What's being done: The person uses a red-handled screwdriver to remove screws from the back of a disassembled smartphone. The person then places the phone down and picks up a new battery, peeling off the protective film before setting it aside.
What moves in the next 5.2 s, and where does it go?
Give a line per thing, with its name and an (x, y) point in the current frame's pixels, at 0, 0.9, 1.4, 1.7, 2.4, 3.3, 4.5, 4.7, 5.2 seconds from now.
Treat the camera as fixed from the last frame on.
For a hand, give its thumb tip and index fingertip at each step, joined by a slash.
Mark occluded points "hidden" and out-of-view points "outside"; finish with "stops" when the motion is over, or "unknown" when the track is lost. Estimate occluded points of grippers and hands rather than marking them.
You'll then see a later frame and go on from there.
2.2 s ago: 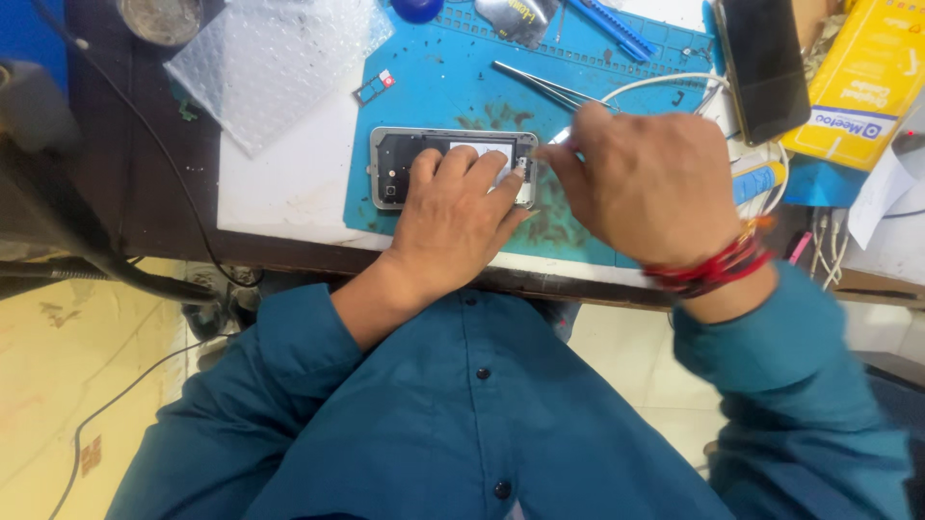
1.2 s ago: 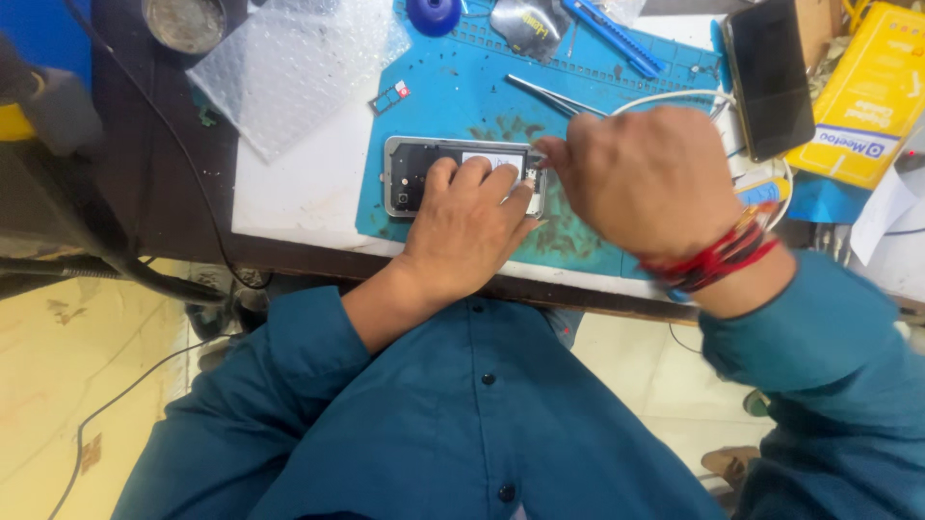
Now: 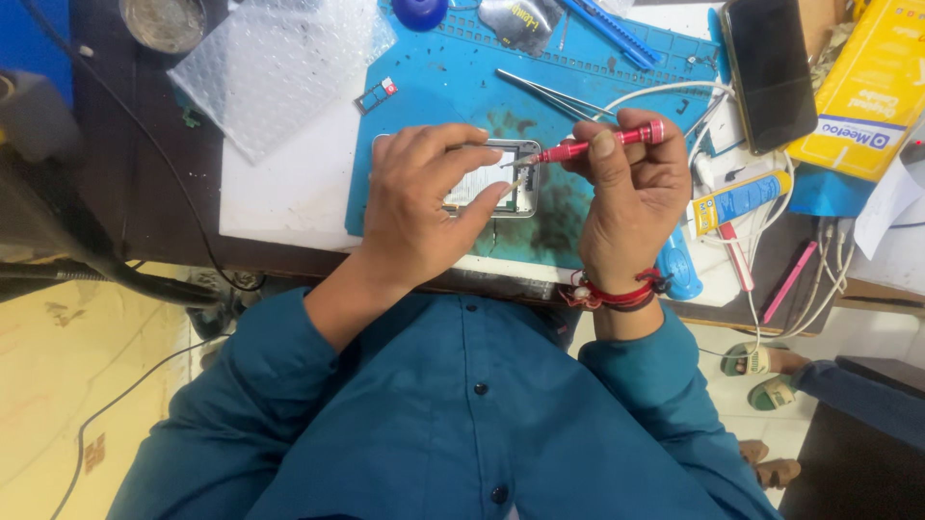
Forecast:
red-handled screwdriver: (585, 147) (596, 170) (590, 170) (580, 171) (559, 173) (535, 84) (586, 160) (581, 165) (577, 203)
left hand: (502, 188)/(495, 157) (528, 229)/(520, 179) (523, 222)/(520, 186) (522, 223)/(520, 186) (522, 222)/(520, 186) (488, 221)/(487, 126) (503, 185)/(498, 173) (501, 184)/(497, 173) (509, 195)/(513, 180)
right hand: (607, 142)/(625, 121) (591, 179)/(631, 143) (561, 173)/(589, 150) (568, 165)/(609, 171) (554, 180)/(583, 173) (529, 96)/(543, 70) (618, 157)/(629, 135) (606, 166)/(622, 145) (564, 209)/(608, 175)

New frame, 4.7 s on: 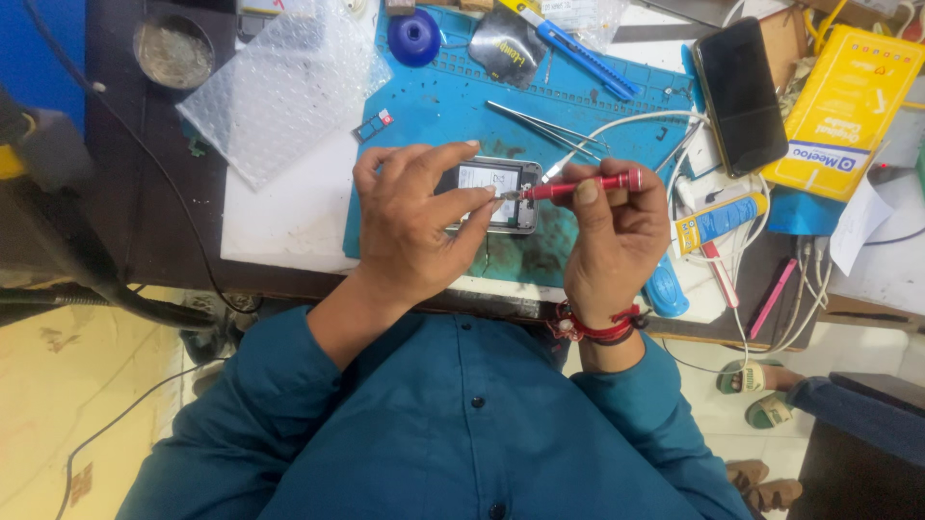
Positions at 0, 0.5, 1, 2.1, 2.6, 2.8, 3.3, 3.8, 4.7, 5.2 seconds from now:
red-handled screwdriver: (569, 188) (566, 225) (590, 215) (589, 218) (594, 192) (581, 197) (564, 201) (557, 200) hidden hidden
left hand: (493, 207)/(489, 197) (501, 217)/(504, 203) (512, 218)/(512, 202) (513, 224)/(513, 203) (519, 242)/(509, 211) (512, 241)/(508, 215) stops
right hand: (593, 189)/(608, 169) (554, 230)/(595, 198) (590, 224)/(641, 198) (590, 225)/(642, 201) (608, 198)/(633, 170) (592, 205)/(618, 167) (571, 206)/(590, 171) (540, 211)/(573, 201) (543, 198)/(586, 204) (549, 202)/(598, 216)

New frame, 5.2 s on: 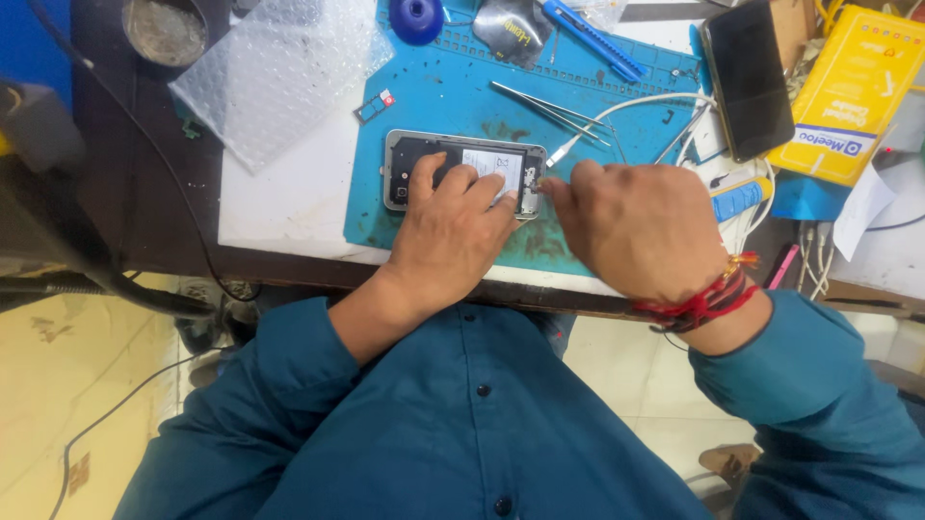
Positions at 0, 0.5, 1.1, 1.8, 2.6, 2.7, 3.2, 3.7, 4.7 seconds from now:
red-handled screwdriver: hidden hidden (549, 176) (538, 66) (580, 184) (580, 188) (579, 211) (572, 216) hidden
left hand: (514, 224)/(512, 199) (510, 222)/(509, 203) (514, 228)/(511, 202) (520, 240)/(518, 200) (499, 184)/(498, 171) (500, 185)/(501, 174) (513, 232)/(513, 190) stops
right hand: (553, 187)/(602, 201) (550, 180)/(602, 196) (547, 153)/(588, 168) (546, 66)/(570, 31) (604, 193)/(637, 168) (602, 195)/(634, 174) (588, 219)/(601, 186) (578, 219)/(591, 188) (561, 221)/(607, 232)

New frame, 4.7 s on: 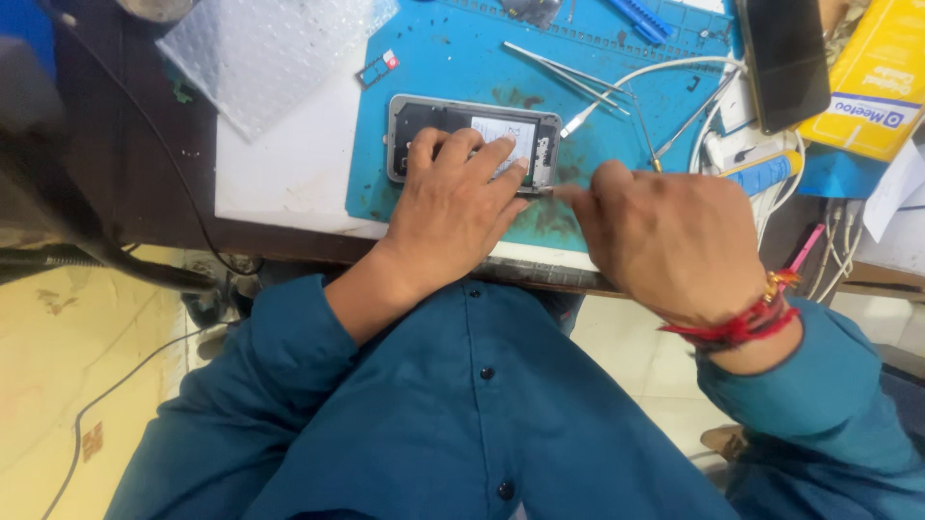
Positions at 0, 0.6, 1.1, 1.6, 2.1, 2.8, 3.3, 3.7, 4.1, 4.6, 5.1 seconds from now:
red-handled screwdriver: hidden hidden (554, 191) (555, 188) outside (585, 121) (601, 140) (605, 145) (603, 152) (591, 169) (597, 160)
left hand: (523, 207)/(520, 165) (522, 208)/(521, 166) (522, 209)/(522, 168) (524, 210)/(525, 166) (526, 215)/(524, 173) (505, 147)/(491, 127) (514, 161)/(514, 145) (516, 164)/(515, 141) (516, 165)/(513, 145) (516, 171)/(515, 148) (527, 211)/(519, 179)
right hand: (573, 197)/(621, 209) (571, 187)/(620, 199) (555, 212)/(572, 196) (563, 177)/(614, 196) (513, 1)/outside (608, 126)/(652, 87) (624, 145)/(668, 108) (627, 150)/(674, 113) (616, 157)/(666, 118) (592, 173)/(639, 139) (604, 162)/(630, 119)

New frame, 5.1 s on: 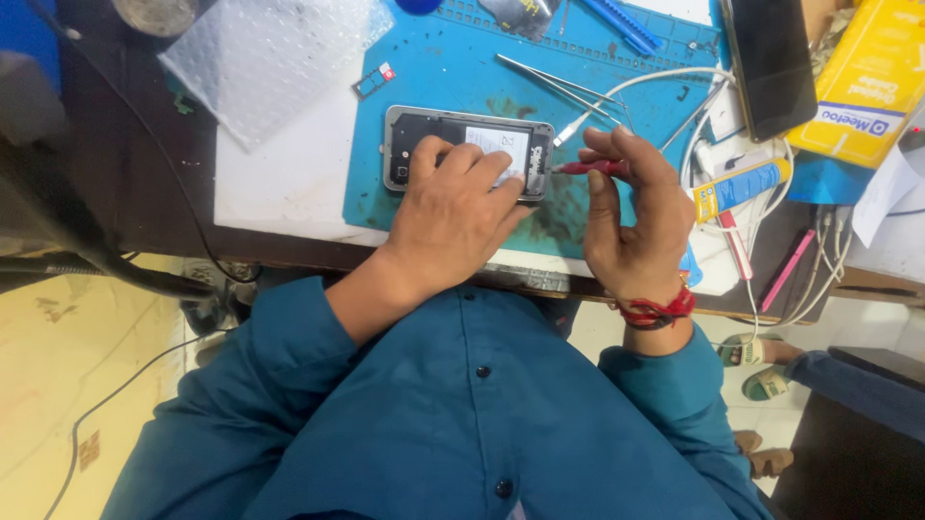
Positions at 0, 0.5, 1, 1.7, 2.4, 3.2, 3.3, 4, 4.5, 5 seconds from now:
red-handled screwdriver: (590, 168) (579, 173) (576, 170) (599, 123) (500, 18) (593, 166) (584, 174) (598, 125) (584, 124) (556, 86)
left hand: (522, 218)/(514, 186) (522, 215)/(519, 184) (523, 219)/(519, 182) (520, 223)/(519, 180) (523, 216)/(517, 189) (510, 176)/(508, 163) (511, 179)/(511, 165) (528, 222)/(530, 172) stops
right hand: (597, 170)/(621, 128) (573, 181)/(594, 168) (561, 177)/(619, 183) (566, 132)/(589, 112) outside (595, 178)/(643, 139) (585, 185)/(635, 143) (599, 125)/(624, 90) (575, 130)/(607, 129) (579, 128)/(627, 126)

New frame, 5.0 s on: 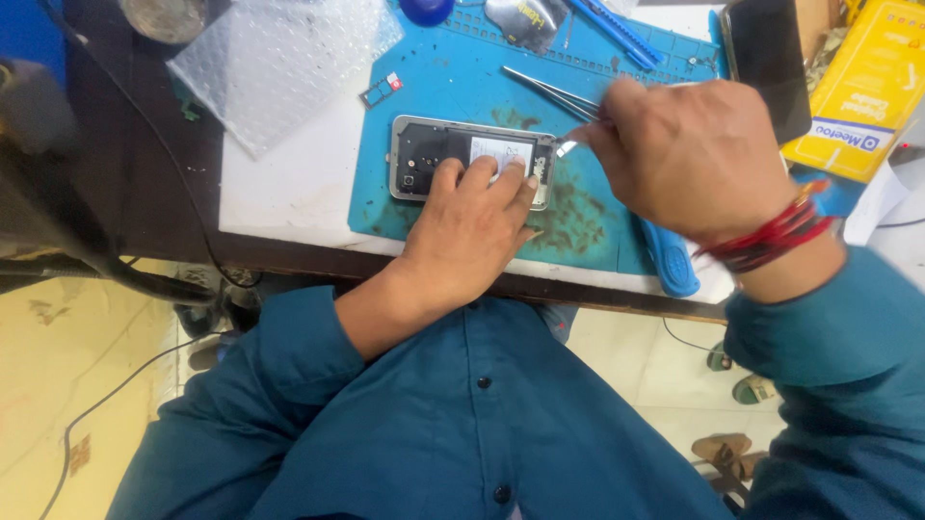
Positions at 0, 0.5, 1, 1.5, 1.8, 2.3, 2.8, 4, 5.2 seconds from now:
red-handled screwdriver: (560, 97) (531, 58) (500, 15) (528, 122) (525, 137) (481, 116) (429, 109) hidden (502, 115)
left hand: (531, 235)/(532, 178) (528, 236)/(529, 180) (472, 210)/(466, 167) (448, 154)/(431, 121) (444, 157)/(440, 141) (446, 184)/(395, 89) (467, 209)/(369, 75) (449, 208)/(377, 84) (435, 165)/(424, 131)
right hand: (582, 138)/(629, 138) (575, 129)/(629, 128) (504, 13)/outside (550, 130)/(577, 93) (541, 146)/(565, 108) (488, 125)/(504, 76) (433, 114)/(420, 75) (404, 135)/(399, 109) (520, 106)/(554, 49)

